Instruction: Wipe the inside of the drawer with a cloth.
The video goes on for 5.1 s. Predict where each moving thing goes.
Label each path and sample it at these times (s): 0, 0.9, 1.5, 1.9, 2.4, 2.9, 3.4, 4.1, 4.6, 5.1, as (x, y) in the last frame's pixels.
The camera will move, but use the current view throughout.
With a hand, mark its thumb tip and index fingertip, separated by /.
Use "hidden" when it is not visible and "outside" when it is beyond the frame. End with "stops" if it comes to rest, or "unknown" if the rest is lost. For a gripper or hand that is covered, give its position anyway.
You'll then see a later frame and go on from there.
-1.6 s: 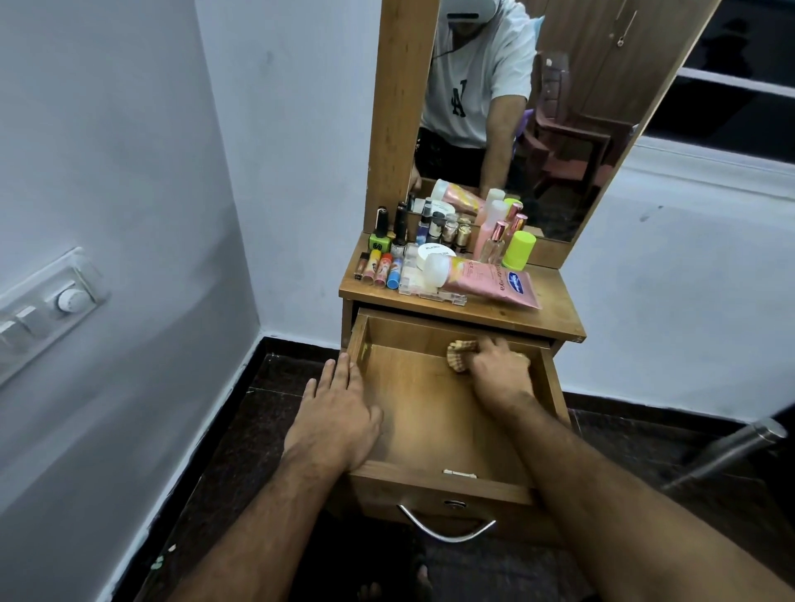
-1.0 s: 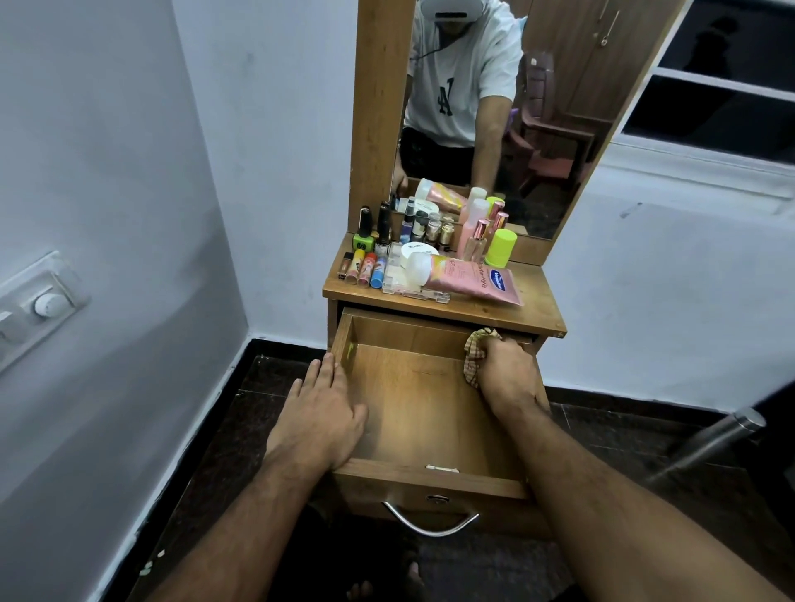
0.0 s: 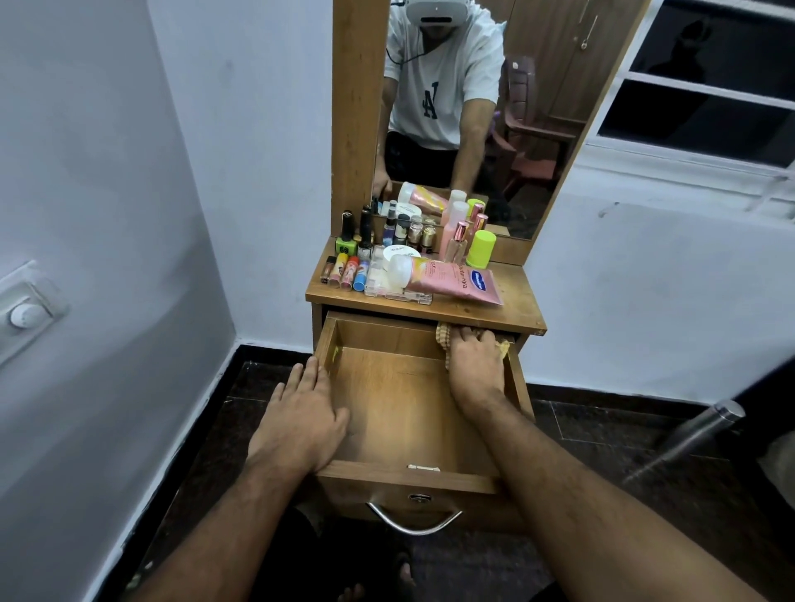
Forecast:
checked yellow cloth: (447, 338) (454, 343) (515, 445) (503, 391) (486, 385) (470, 378) (447, 380) (416, 381) (457, 450) (477, 395)
left hand: (342, 395)/(322, 352) (341, 395)/(322, 353) (342, 394)/(321, 354) (341, 395)/(321, 354) (342, 395)/(322, 352) (342, 396)/(321, 353) (341, 398)/(321, 353) (341, 397)/(322, 353) (340, 395)/(322, 356) (398, 376)/(403, 372)
right hand: (454, 354)/(452, 330) (464, 353)/(465, 346) (493, 410)/(497, 414) (447, 385)/(446, 378) (459, 373)/(460, 367) (483, 360)/(479, 354) (469, 372)/(469, 368) (434, 389)/(428, 389) (459, 433)/(436, 444) (495, 391)/(468, 380)

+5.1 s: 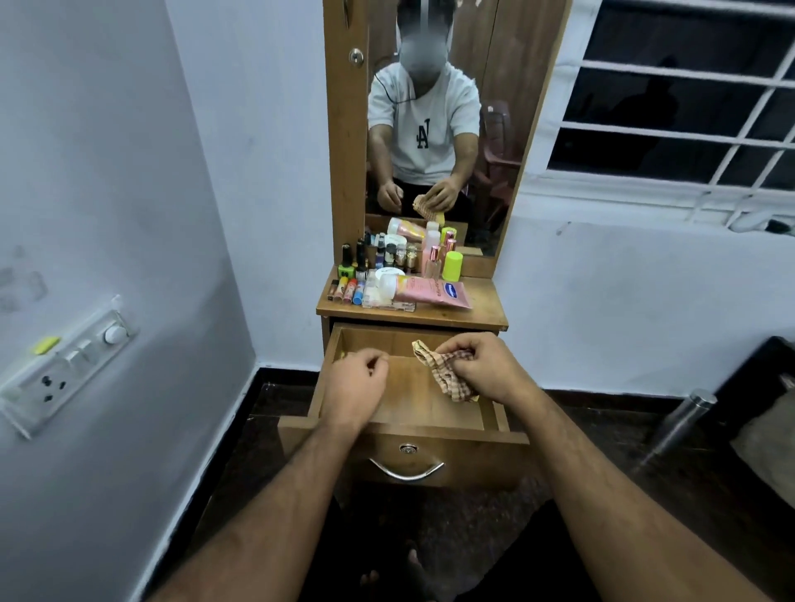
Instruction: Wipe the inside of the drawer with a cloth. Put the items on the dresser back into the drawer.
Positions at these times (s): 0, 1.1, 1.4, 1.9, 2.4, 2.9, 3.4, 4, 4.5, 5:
checked yellow cloth: (446, 370) (497, 304) (504, 286) (501, 288) (498, 290) (489, 290) stops
pale silver nail polish with black cap: (361, 269) (361, 269) (361, 269) (361, 269) (361, 269) (361, 269) (361, 269) (361, 269) (361, 262) (361, 253)
left hand: (385, 355)/(389, 356) (491, 294)/(483, 287) (506, 241)/(507, 270) (500, 238)/(493, 266) (498, 268)/(490, 266) (379, 313)/(375, 306) (323, 266)/(314, 254) (342, 264)/(334, 255) (346, 273)/(339, 265) (344, 263)/(338, 258)
right hand: (455, 362)/(434, 355) (504, 312)/(515, 305) (507, 287)/(515, 286) (491, 294)/(489, 287) (508, 294)/(514, 285) (407, 331)/(412, 320) (376, 260)/(378, 250) (359, 265)/(370, 258) (361, 268)/(368, 264) (361, 255)/(371, 254)

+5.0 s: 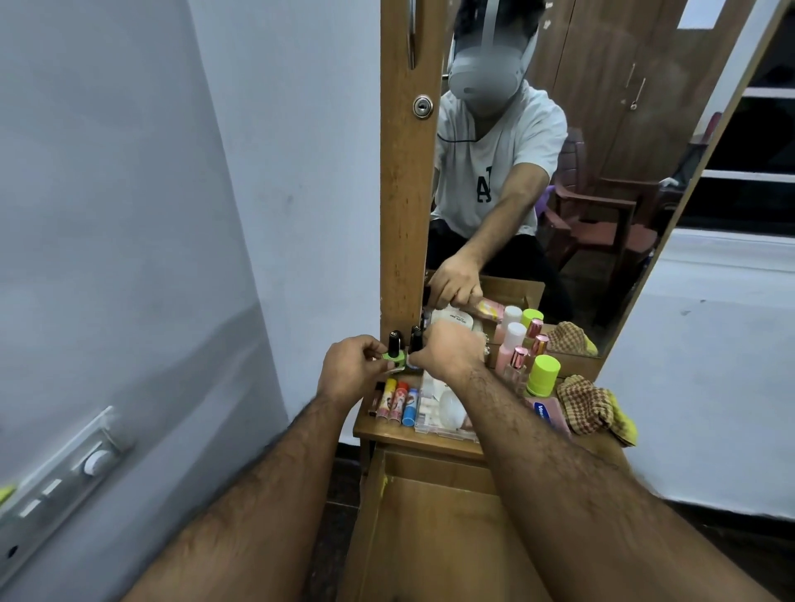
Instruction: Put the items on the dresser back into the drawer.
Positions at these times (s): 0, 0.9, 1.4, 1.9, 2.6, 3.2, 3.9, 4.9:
green nail polish bottle: (394, 351) (430, 516) (422, 499) (418, 496) (416, 489) (402, 480) (396, 474) (395, 475)
pale silver nail polish with black cap: (415, 349) (467, 518) (456, 501) (448, 494) (433, 482) (420, 474) (414, 474) (414, 481)
left hand: (392, 364)/(385, 354) (423, 526)/(421, 503) (409, 495)/(418, 486) (409, 506)/(406, 509) (409, 505)/(409, 503) (417, 514)/(417, 494) (417, 509)/(413, 486) (379, 361)/(375, 348)
right hand: (415, 356)/(429, 358) (463, 530)/(475, 533) (452, 514)/(461, 519) (447, 509)/(452, 508) (432, 499)/(438, 506) (415, 489)/(423, 481) (414, 482)/(422, 470) (435, 348)/(431, 350)

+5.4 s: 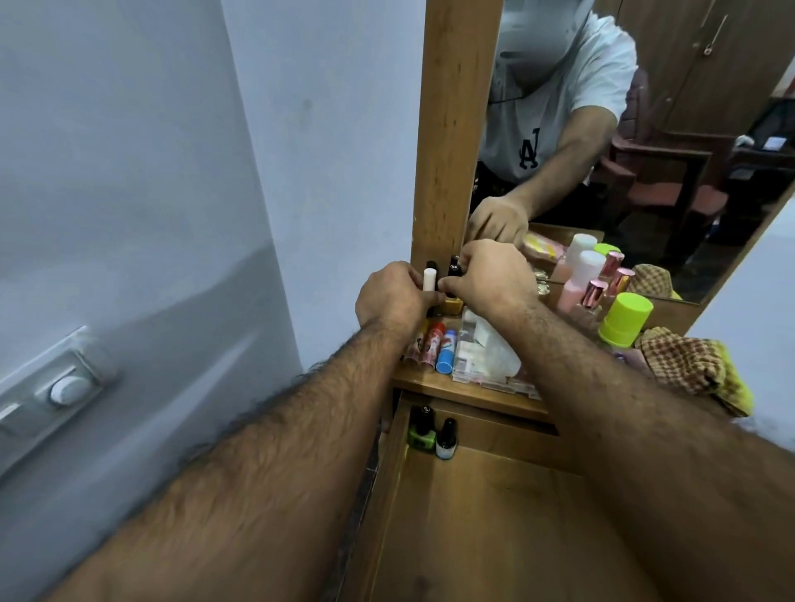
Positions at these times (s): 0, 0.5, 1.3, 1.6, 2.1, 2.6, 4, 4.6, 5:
dark nail polish with white cap: (429, 284) (429, 289) (444, 314) (461, 474) (452, 473) (447, 473) (416, 441) stops
gold nail polish with black cap: (452, 295) (449, 296) (478, 320) (491, 480) (479, 483) (475, 487) (444, 452) stops
left hand: (443, 288)/(424, 284) (432, 303)/(423, 287) (448, 340)/(444, 317) (462, 506)/(465, 482) (451, 488)/(456, 469) (450, 529)/(467, 493) (441, 480)/(448, 460) (413, 270)/(405, 249) (425, 288)/(419, 264)
right hand: (442, 279)/(460, 275) (458, 302)/(452, 289) (478, 331)/(484, 322) (494, 501)/(496, 493) (484, 503)/(482, 497) (483, 505)/(489, 508) (452, 468)/(456, 467) (484, 261)/(479, 258) (457, 275)/(454, 260)

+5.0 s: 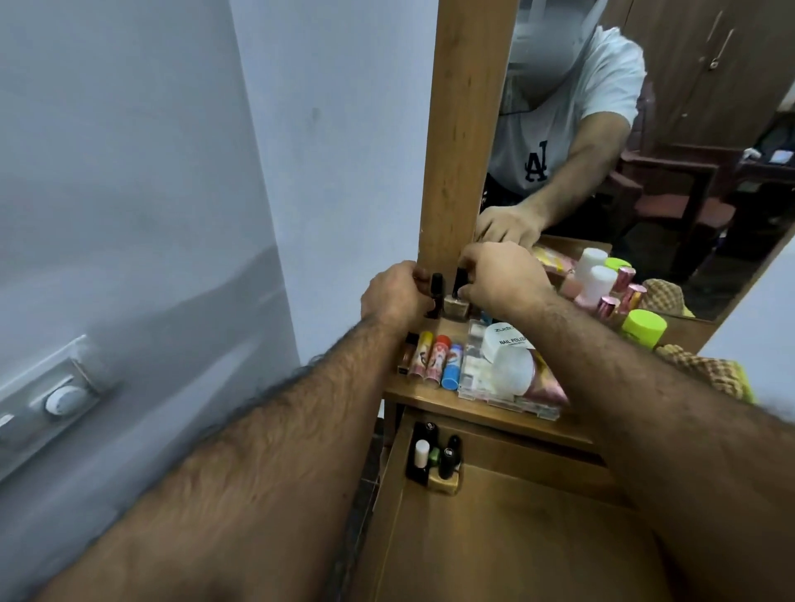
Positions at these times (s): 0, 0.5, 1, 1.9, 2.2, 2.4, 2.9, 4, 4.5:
dark nail polish with black cap: (435, 297) (436, 299) (426, 269) (453, 513) (454, 521) (452, 526) (436, 523) (414, 482) (413, 479)
beige nail polish with black cap: (456, 302) (454, 307) (467, 290) (490, 531) (485, 537) (483, 536) (464, 533) (438, 487) (439, 489)
left hand: (431, 300)/(425, 275) (435, 308)/(432, 295) (432, 288)/(421, 271) (442, 520)/(446, 505) (442, 519)/(451, 502) (435, 521)/(447, 504) (440, 533)/(436, 527) (443, 523)/(450, 505) (447, 520)/(452, 500)
right hand: (465, 288)/(461, 272) (463, 288)/(457, 267) (471, 276)/(483, 248) (502, 540)/(501, 518) (497, 542)/(499, 526) (493, 549)/(497, 540) (478, 550)/(481, 553) (452, 500)/(455, 507) (450, 501)/(458, 507)

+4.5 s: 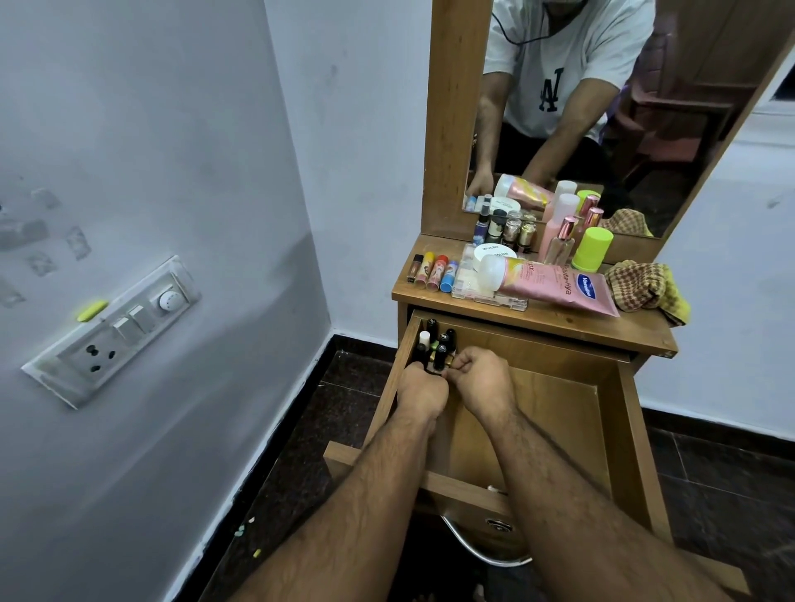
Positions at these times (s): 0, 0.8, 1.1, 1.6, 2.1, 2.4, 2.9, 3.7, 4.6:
pair of yellow and red lip balms: (431, 269) (431, 269) (430, 270) (433, 267) (427, 253) (448, 337) (463, 411) (447, 409) (435, 392)
left hand: (441, 377)/(446, 367) (405, 269)/(398, 245) (420, 288)/(418, 239) (427, 291)/(431, 248) (429, 282)/(429, 229) (454, 374)/(455, 311) (458, 435)/(463, 398) (423, 400)/(425, 394) (427, 421)/(442, 405)
right hand: (446, 372)/(451, 374) (447, 248)/(445, 240) (431, 295)/(430, 246) (432, 289)/(433, 253) (431, 283)/(425, 229) (447, 369)/(450, 315) (452, 442)/(458, 396) (454, 423)/(457, 400) (447, 411)/(455, 391)

